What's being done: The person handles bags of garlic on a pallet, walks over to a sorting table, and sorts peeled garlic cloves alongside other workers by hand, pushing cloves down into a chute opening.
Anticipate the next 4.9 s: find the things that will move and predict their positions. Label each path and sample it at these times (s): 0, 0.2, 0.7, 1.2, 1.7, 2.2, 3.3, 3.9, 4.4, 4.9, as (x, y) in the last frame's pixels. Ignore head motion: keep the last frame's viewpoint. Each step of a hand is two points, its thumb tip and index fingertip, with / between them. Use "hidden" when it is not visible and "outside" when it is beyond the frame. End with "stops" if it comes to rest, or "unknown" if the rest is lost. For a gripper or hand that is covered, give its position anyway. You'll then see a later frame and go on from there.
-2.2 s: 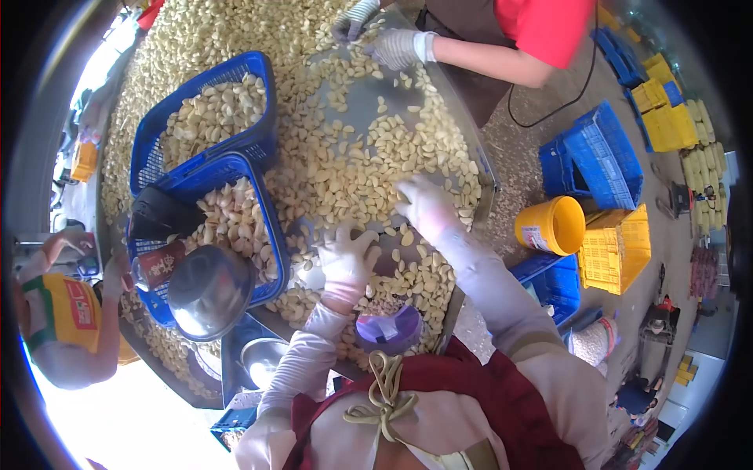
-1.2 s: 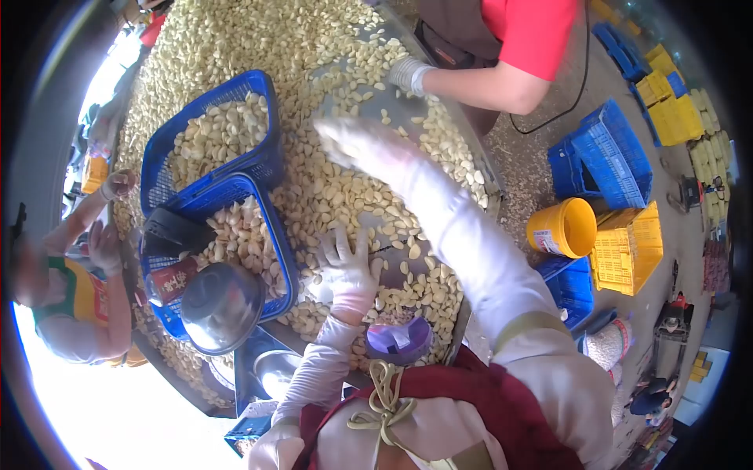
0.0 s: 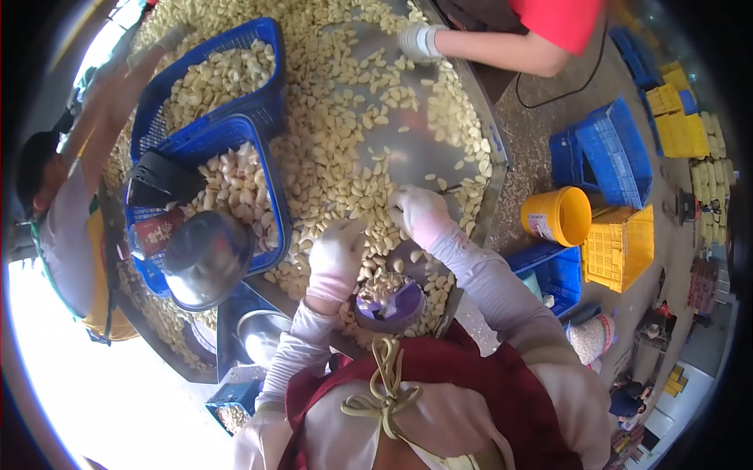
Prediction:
pile of peeled garlic cloves: (374, 217) (373, 215) (374, 264) (388, 273) hidden hidden hidden hidden hidden hidden
pile of peeled garlic cloves: hidden hidden hidden hidden hidden (365, 215) (413, 244) stops
left hand: (359, 241)/(361, 229) (351, 233)/(351, 222) (351, 275)/(336, 246) (385, 331)/(376, 309) (349, 203)/(302, 175) (345, 174)/(301, 151) (356, 291)/(342, 256) (356, 292)/(343, 257) (381, 250)/(380, 233) (374, 247)/(365, 206)
right hand: (395, 211)/(397, 200) (344, 156)/(343, 147) (397, 249)/(378, 209) (403, 300)/(404, 277) (291, 162)/(295, 131) (283, 61)/(282, 46) (376, 167)/(375, 165) (367, 160)/(368, 166) (373, 167)/(373, 164) (389, 192)/(387, 194)

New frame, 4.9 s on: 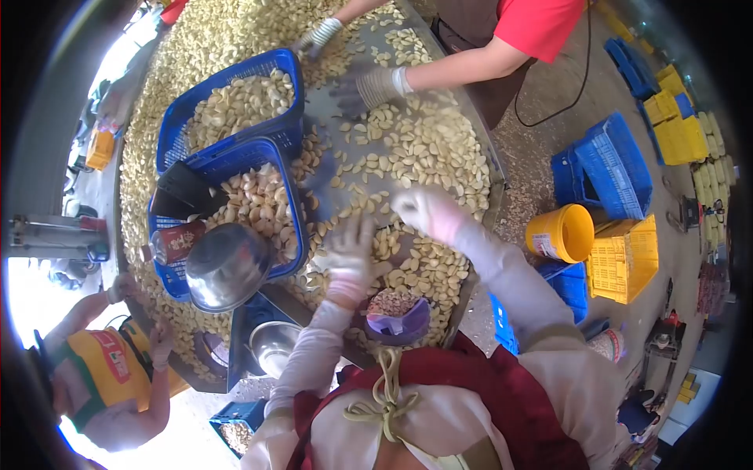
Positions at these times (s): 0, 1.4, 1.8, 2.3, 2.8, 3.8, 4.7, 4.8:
pile of peeled garlic cloves: (424, 268) (424, 268) (424, 268) (424, 268) (424, 268) (424, 268) (424, 268) (414, 212)
left hand: (384, 262)/(375, 224) (389, 225)/(387, 224) (443, 197)/(445, 196) (426, 207)/(428, 184) (380, 194)/(391, 192) (280, 81)/(281, 73) (395, 220)/(387, 213) (392, 203)/(374, 176)
right hand: (397, 210)/(395, 211) (417, 246)/(411, 251) (463, 179)/(463, 182) (452, 184)/(452, 187) (420, 174)/(423, 175) (419, 184)/(422, 181) (449, 200)/(453, 188) (443, 193)/(454, 159)

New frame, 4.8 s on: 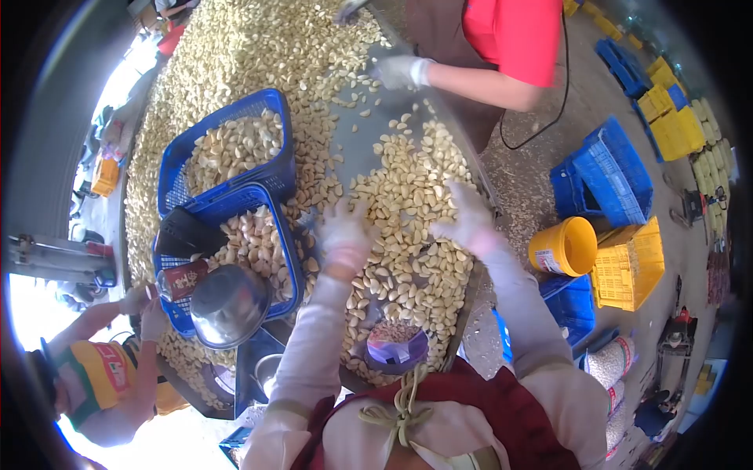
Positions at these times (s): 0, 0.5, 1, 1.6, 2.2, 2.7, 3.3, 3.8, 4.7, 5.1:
pile of peeled garlic cloves: (406, 247) (387, 312) (370, 282) (370, 282) (361, 275) (377, 333) (358, 254) (375, 237) (390, 351) (400, 355)
left hand: (384, 240)/(365, 213) (374, 334)/(349, 301) (377, 337)/(350, 302) (377, 336)/(351, 302) (352, 297)/(323, 269) (378, 369)/(376, 357) (379, 332)/(379, 316) (371, 272)/(345, 240) (337, 328)/(320, 312) (400, 366)/(401, 356)
right hand: (431, 228)/(442, 193) (365, 259)/(370, 255) (313, 215)/(314, 210) (297, 216)/(294, 207) (367, 253)/(369, 203) (419, 347)/(407, 320) (369, 304)/(361, 274) (395, 177)/(395, 141) (432, 237)/(425, 203) (413, 344)/(405, 327)

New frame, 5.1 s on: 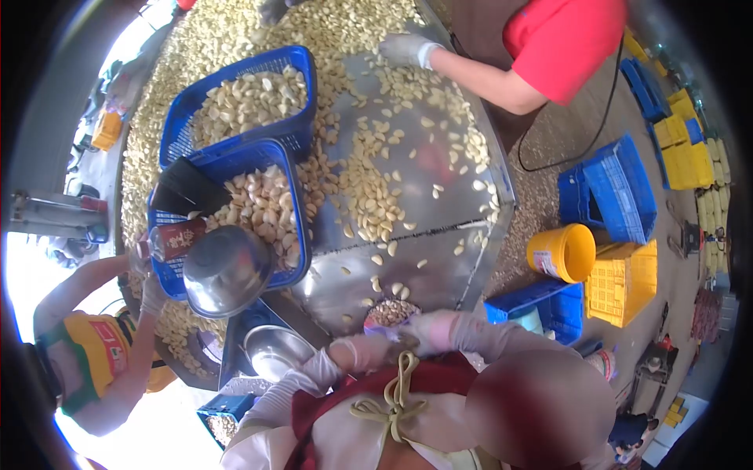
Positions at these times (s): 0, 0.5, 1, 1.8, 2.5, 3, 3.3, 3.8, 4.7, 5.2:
pile of peeled garlic cloves: hidden (356, 189) (351, 187) (410, 241) (424, 255) (424, 255) (423, 256) (414, 228) stops
left hand: (398, 350)/(399, 340) (376, 226)/(346, 193) (361, 216)/(324, 192) (364, 302)/(353, 263) (370, 275)/(367, 264) (379, 260)/(379, 238) (364, 306)/(353, 267) (382, 273)/(379, 271) (397, 264)/(399, 270) (393, 269)/(396, 272)
right hand: (413, 328)/(407, 309) (337, 180)/(328, 139) (302, 98)/(307, 88) (437, 280)/(436, 240) (375, 269)/(378, 274) (428, 237)/(432, 211) (427, 316)/(415, 286) (394, 211)/(396, 209) (403, 272)/(413, 282) (397, 272)/(396, 285)

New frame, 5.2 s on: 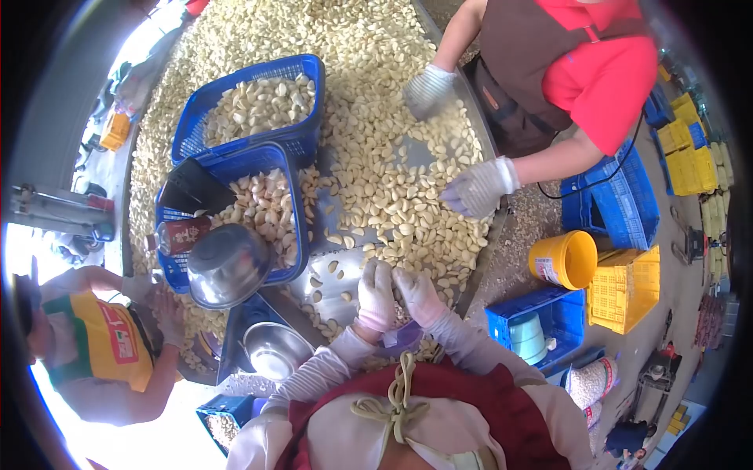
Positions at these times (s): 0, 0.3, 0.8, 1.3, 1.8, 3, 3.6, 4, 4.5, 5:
pile of peeled garlic cloves: (406, 229) (406, 229) (406, 229) (406, 229) (421, 239) (414, 282) (359, 275) (361, 296) (345, 209) (350, 245)
left hand: (389, 269)/(392, 272) (375, 263)/(378, 267) (378, 243)/(378, 230) (417, 239)/(422, 227) (416, 255)/(408, 215) (402, 277)/(399, 246) (345, 247)/(340, 222) (357, 335)/(350, 323) (339, 287)/(316, 266) (325, 275)/(324, 271)
right hand: (393, 272)/(392, 286) (399, 260)/(400, 285) (392, 240)/(394, 241) (425, 231)/(425, 237) (452, 229)/(452, 224) (440, 231)/(446, 193) (368, 212)/(365, 184) (369, 277)/(367, 274) (321, 159)/(332, 124) (312, 220)/(307, 193)

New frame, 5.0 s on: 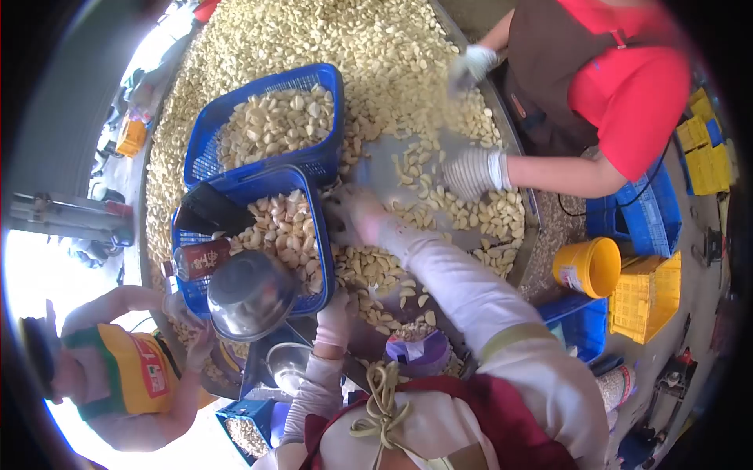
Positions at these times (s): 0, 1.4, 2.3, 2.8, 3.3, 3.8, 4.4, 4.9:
pile of peeled garlic cloves: (376, 270) (387, 272) (387, 272) (387, 272) (405, 281) (395, 311) (385, 282) (374, 289)
left hand: (350, 295)/(348, 290) (401, 316)/(398, 302) (362, 310)/(358, 307) (358, 308)/(343, 296) (382, 309)/(342, 271) (392, 359)/(393, 346) (356, 277)/(355, 266) (358, 317)/(352, 311)
right hand: (335, 242)/(330, 213) (422, 289)/(422, 286) (391, 313)/(389, 309) (346, 206)/(352, 173) (400, 221)/(406, 185) (422, 364)/(410, 328) (392, 304)/(394, 299) (375, 335)/(376, 332)

